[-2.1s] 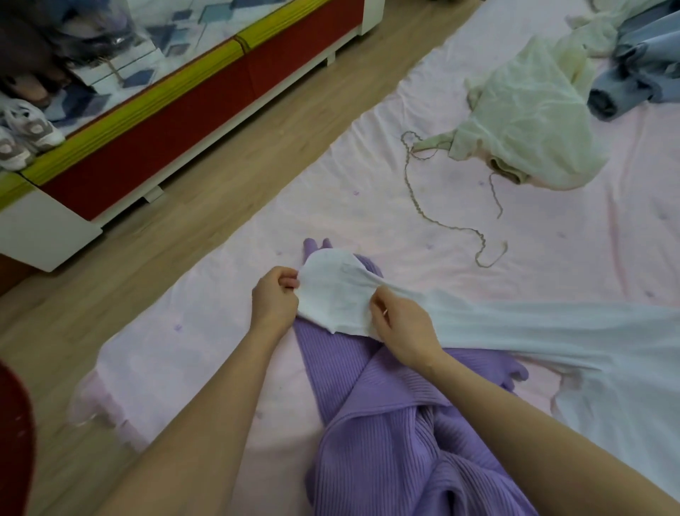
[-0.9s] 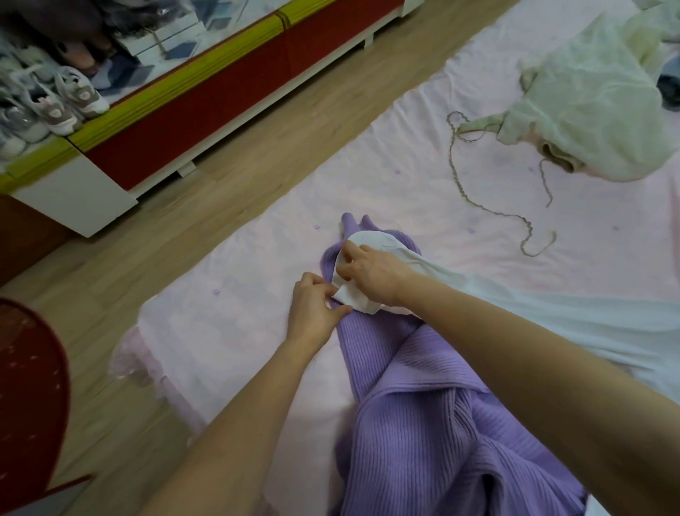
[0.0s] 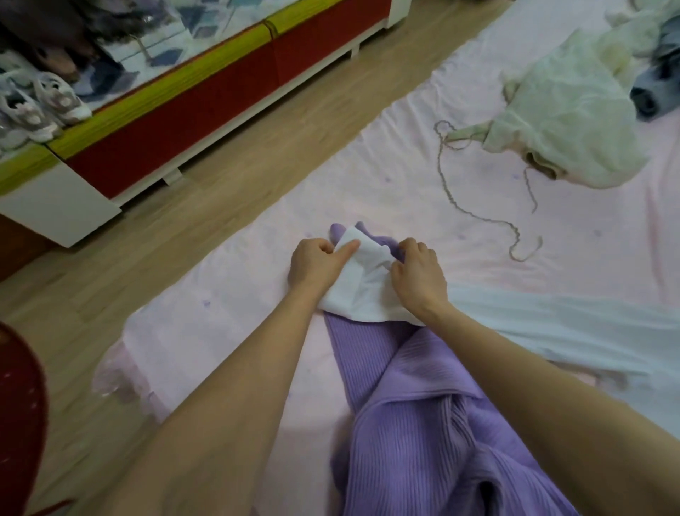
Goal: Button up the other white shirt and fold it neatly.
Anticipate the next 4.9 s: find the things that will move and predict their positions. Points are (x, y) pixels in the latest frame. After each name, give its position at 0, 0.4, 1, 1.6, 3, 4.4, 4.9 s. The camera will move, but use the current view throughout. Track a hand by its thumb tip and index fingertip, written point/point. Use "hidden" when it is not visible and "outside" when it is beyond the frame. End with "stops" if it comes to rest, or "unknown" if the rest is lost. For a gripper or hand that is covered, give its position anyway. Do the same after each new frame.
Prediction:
white long-sleeved button-up shirt: (627, 351) (628, 350) outside outside outside outside outside
left hand: (356, 241)/(332, 266) (371, 243)/(361, 243) (471, 304)/(485, 281) (552, 364)/(570, 360) outside outside outside
right hand: (402, 262)/(401, 254) (393, 249)/(391, 256) (521, 297)/(510, 278) (654, 302)/(643, 300) outside outside outside

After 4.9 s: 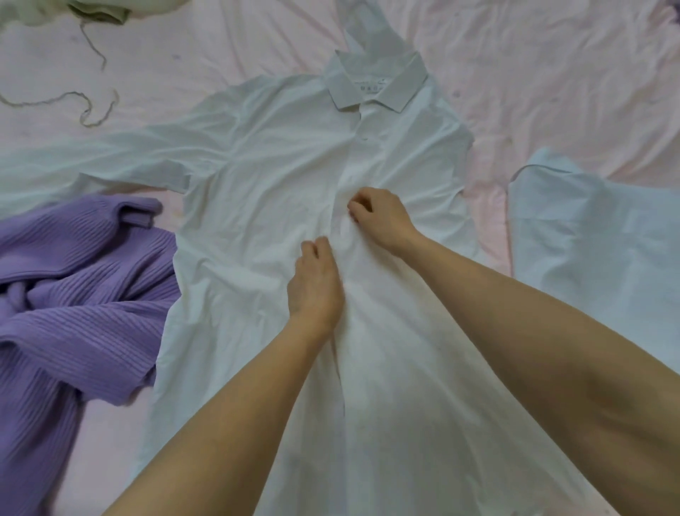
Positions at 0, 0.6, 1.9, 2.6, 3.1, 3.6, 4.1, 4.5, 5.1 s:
white long-sleeved button-up shirt: (345, 293) (338, 265) (348, 230) (370, 222) (394, 211) (432, 192) (399, 204) (440, 198) (574, 254)
left hand: (331, 270)/(326, 244) (423, 249)/(403, 248) (431, 186)/(412, 198) (429, 86)/(422, 73) (426, 52)/(418, 55) (573, 66)/(581, 49) (553, 22)/(548, 41) outside outside
right hand: (355, 203)/(354, 213) (465, 249)/(462, 251) (488, 61)/(496, 62) (452, 93)/(462, 87) (596, 35)/(575, 53) outside (540, 65)/(525, 64) (668, 21)/outside outside

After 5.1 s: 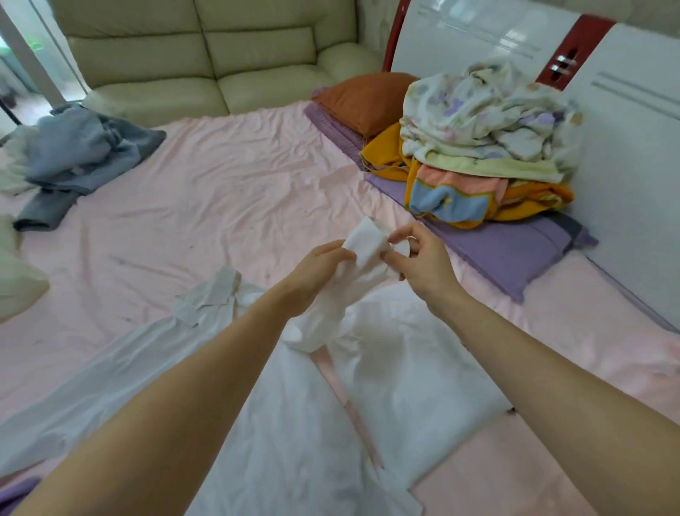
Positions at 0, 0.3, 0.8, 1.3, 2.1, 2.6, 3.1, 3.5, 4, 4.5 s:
white long-sleeved button-up shirt: (266, 410) (324, 403) (324, 320) (348, 304) (328, 327) (337, 338) (328, 349) (334, 316) (272, 411) (167, 485)
left hand: (355, 255)/(368, 252) (414, 246)/(405, 231) (468, 212)/(470, 209) (467, 222)/(481, 215) (465, 263)/(454, 232) (429, 290)/(439, 268) (446, 303)/(445, 286) (430, 210)/(435, 219) (251, 269)/(251, 264) (93, 370)/(101, 361)
right hand: (381, 252)/(391, 242) (437, 238)/(433, 227) (467, 203)/(480, 194) (484, 212)/(492, 210) (491, 232)/(486, 224) (487, 267)/(487, 266) (466, 280)/(471, 274) (427, 237)/(420, 229) (309, 313)/(325, 269) (194, 359)/(189, 333)

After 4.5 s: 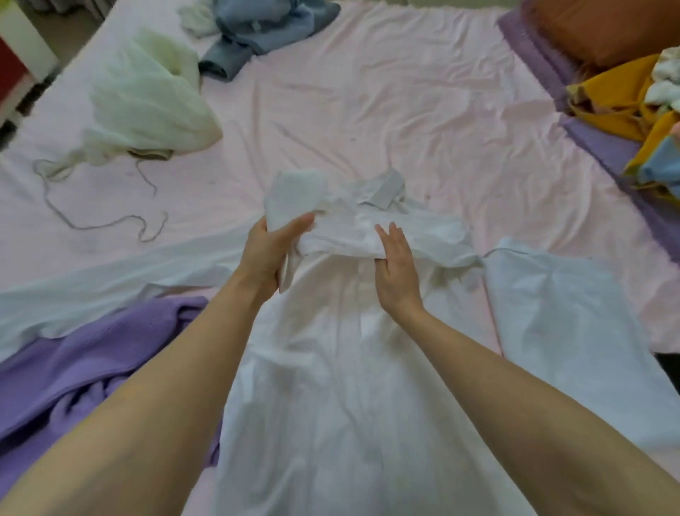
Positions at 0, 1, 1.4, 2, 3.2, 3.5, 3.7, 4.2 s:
white long-sleeved button-up shirt: (340, 356) (356, 375) (375, 386) (393, 397) (392, 400) (390, 401) (392, 403) (393, 393)
left hand: (314, 220)/(309, 215) (478, 440)/(479, 421) (536, 477)/(527, 466) (559, 461)/(543, 449) outside outside outside outside
right hand: (380, 251)/(379, 223) (571, 500)/(561, 498) (552, 490)/(558, 496) outside outside outside outside outside

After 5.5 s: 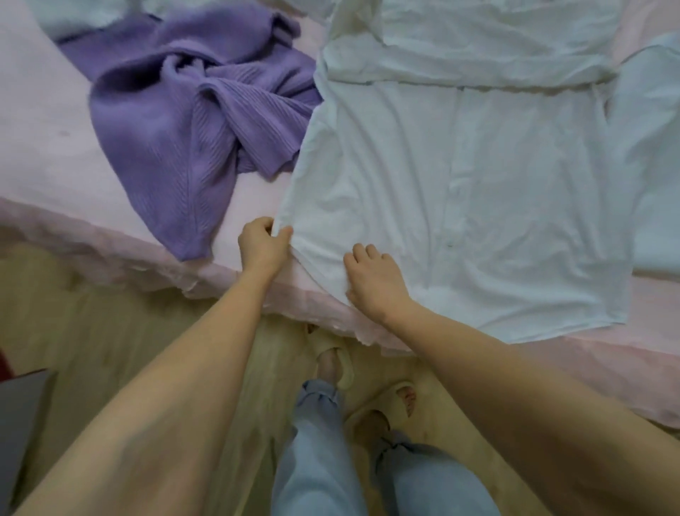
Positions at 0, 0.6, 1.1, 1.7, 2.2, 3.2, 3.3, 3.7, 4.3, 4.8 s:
white long-sleeved button-up shirt: (457, 133) (450, 123) (440, 142) (443, 123) (457, 149) (457, 97) (459, 89) (472, 87) (458, 118) (462, 110)
left hand: (288, 228)/(285, 234) (317, 167)/(327, 143) (338, 21)/outside (317, 5)/(324, 15) (557, 40)/outside (593, 95)/(588, 92) (629, 72)/(602, 68) outside (554, 6)/(555, 11) outside
right hand: (358, 278)/(353, 263) (318, 270)/(303, 245) (407, 55)/(415, 19) (410, 35)/(414, 21) (617, 19)/outside outside outside (579, 48)/(578, 53) (589, 30)/(583, 31) outside

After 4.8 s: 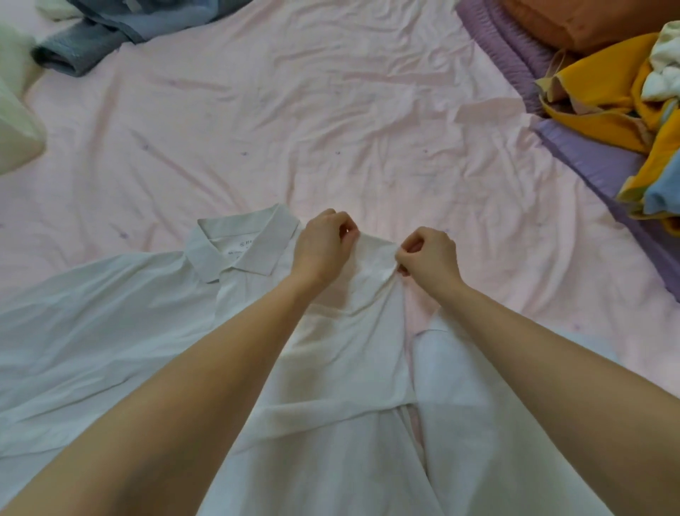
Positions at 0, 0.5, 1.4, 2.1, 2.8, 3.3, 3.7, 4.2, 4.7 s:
white long-sleeved button-up shirt: (250, 431) (241, 445) (242, 460) (170, 397) (163, 408) (191, 392) (258, 488) outside outside
left hand: (352, 227)/(353, 233) (365, 269)/(349, 300) (399, 298)/(378, 274) (367, 257)/(369, 268) (372, 262)/(372, 271) (390, 269)/(400, 264) (346, 272)/(338, 254) (29, 416)/(21, 402) outside
right hand: (404, 257)/(402, 253) (397, 270)/(371, 278) (410, 246)/(400, 252) (390, 398)/(407, 346) (465, 368)/(443, 352) (455, 387)/(447, 387) (423, 390)/(409, 367) (154, 498)/(162, 466) outside

